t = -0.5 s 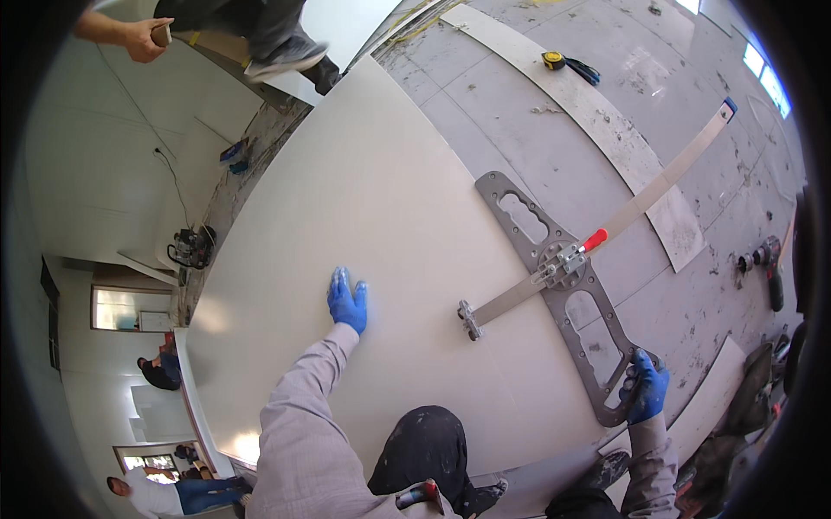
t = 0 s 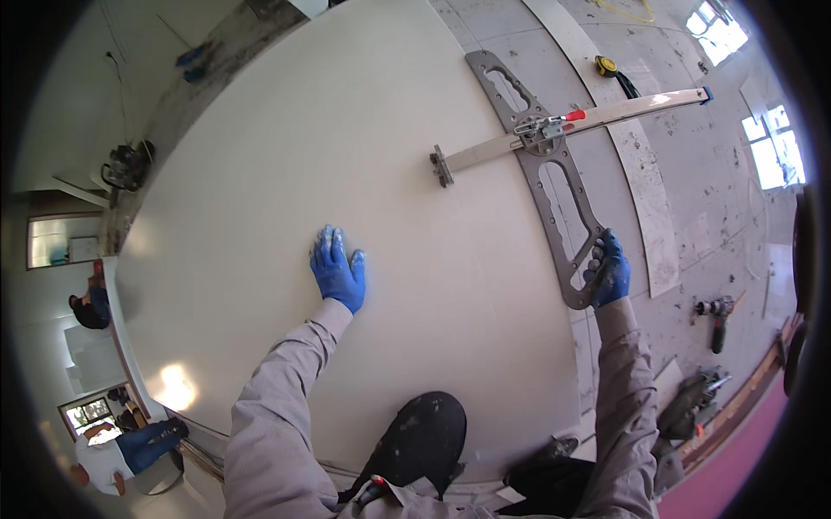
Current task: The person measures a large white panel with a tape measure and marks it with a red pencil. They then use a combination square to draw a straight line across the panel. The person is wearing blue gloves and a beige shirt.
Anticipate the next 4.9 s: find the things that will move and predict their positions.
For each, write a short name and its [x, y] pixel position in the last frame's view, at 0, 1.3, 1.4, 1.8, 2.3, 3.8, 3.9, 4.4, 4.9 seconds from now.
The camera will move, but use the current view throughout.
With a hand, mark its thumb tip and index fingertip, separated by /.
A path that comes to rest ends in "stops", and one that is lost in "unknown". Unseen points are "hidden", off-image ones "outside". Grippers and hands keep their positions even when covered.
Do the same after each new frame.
gray metal T-square panel cutter: [540, 138] [505, 48] [502, 48] [473, 19] [453, 2] outside outside stops
long white panel strip: hidden hidden hidden hidden hidden hidden hidden [502, 130] [493, 154]
left hand: [356, 249]/[334, 225] [328, 101]/[303, 99] [329, 107]/[304, 103] [326, 114]/[300, 107] [327, 116]/[300, 108] [323, 117]/[299, 110] [326, 112]/[302, 106] stops
right hand: [613, 225]/[603, 235] [562, 90]/[558, 100] [565, 95]/[562, 105] [528, 51]/[524, 57] [504, 21]/[500, 28] [523, 7]/[520, 13] [530, 25]/[527, 31] [503, 113]/[506, 143] [500, 130]/[504, 153]

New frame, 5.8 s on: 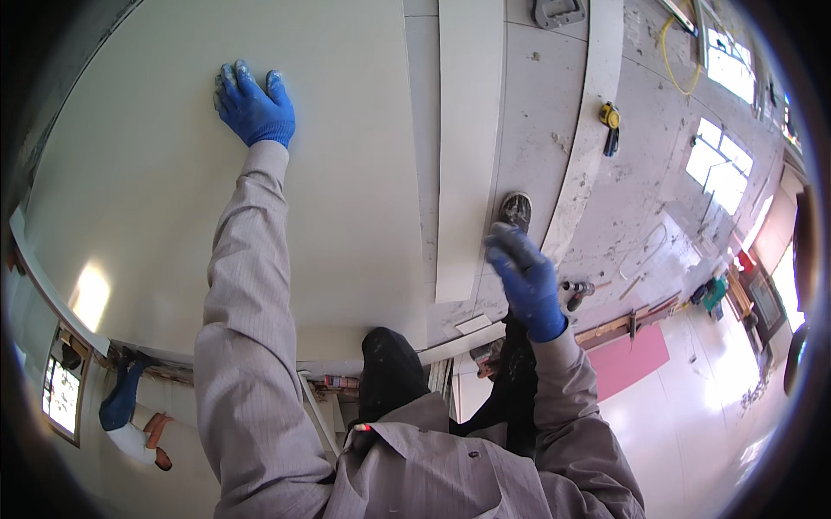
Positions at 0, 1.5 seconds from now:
left hand: [275, 73]/[240, 62] [404, 413]/[404, 407]
right hand: [499, 254]/[498, 231] [476, 340]/[477, 335]

